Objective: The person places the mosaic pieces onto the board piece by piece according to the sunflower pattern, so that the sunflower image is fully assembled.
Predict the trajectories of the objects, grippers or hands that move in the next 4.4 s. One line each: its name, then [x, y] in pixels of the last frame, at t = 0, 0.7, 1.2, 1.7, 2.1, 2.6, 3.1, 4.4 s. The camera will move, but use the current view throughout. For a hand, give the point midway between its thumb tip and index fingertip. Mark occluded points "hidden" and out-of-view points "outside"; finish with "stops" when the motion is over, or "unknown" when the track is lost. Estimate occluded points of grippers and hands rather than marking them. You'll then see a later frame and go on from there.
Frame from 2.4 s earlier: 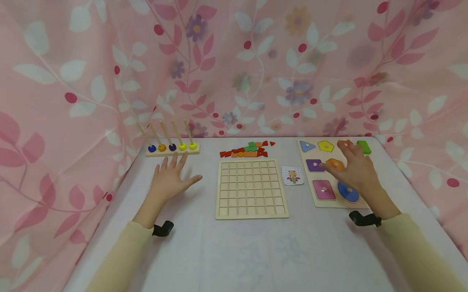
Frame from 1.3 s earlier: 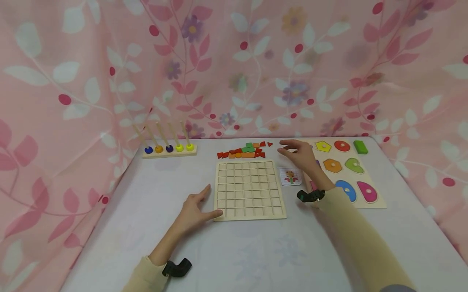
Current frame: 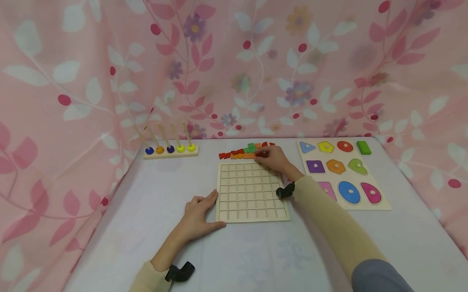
orange square mosaic tile: [253, 156] [254, 156] [254, 156] [253, 155] [248, 164] [248, 169] [248, 173] [249, 173]
right hand: [254, 157] [252, 155] [252, 155] [253, 155] [248, 166] [247, 171] [248, 174] [256, 159]

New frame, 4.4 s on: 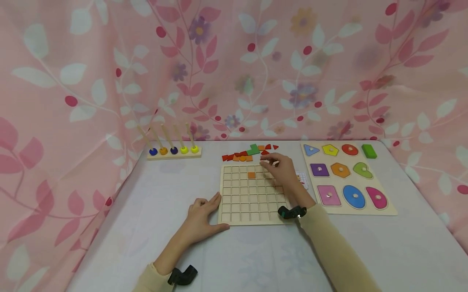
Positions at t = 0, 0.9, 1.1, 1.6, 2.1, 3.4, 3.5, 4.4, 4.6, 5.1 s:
red triangle mosaic tile: hidden [263, 158] [263, 158] [262, 158] [257, 157] [244, 175] stops
right hand: [260, 161] [261, 157] [260, 157] [260, 158] [255, 158] [241, 175] stops

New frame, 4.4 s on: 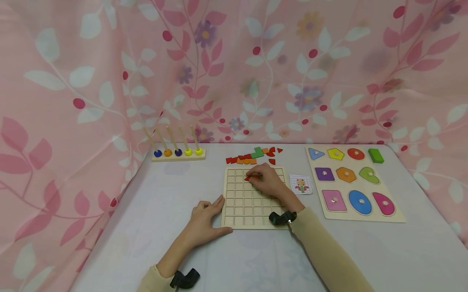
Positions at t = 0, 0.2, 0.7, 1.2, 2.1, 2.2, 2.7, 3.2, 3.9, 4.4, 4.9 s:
right hand: [246, 178] [246, 178] [246, 178] [246, 178] [246, 176] [248, 172] [277, 145] [280, 150] stops

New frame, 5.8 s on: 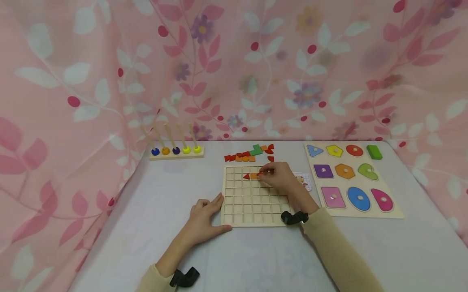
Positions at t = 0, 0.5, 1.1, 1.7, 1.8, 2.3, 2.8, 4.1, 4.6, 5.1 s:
right hand: [259, 175] [260, 178] [260, 176] [261, 177] [261, 178] [261, 177] [264, 165] [243, 159] stops

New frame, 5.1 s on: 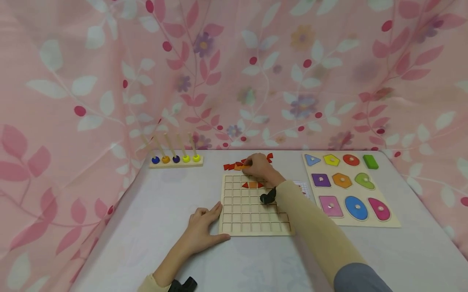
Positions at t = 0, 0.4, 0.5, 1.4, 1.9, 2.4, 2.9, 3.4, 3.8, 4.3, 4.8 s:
orange round mosaic tile: [244, 168] [243, 167] [244, 166] [256, 188] [254, 193] stops
right hand: [241, 168] [241, 167] [241, 167] [254, 190] [251, 195] [251, 194] [251, 194] [251, 193] [251, 193] [251, 188] [253, 168]

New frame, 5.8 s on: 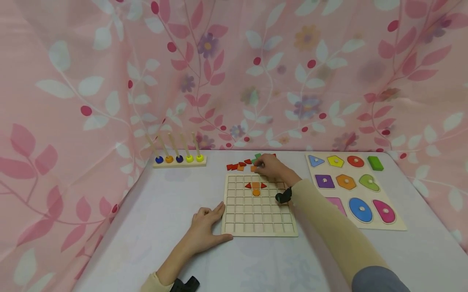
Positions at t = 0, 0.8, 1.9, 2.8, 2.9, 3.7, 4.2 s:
orange square mosaic tile: [254, 169] [250, 171] [249, 189] [248, 191] stops
right hand: [252, 169] [249, 173] [246, 190] [246, 193] [246, 194] [247, 193] [253, 173]

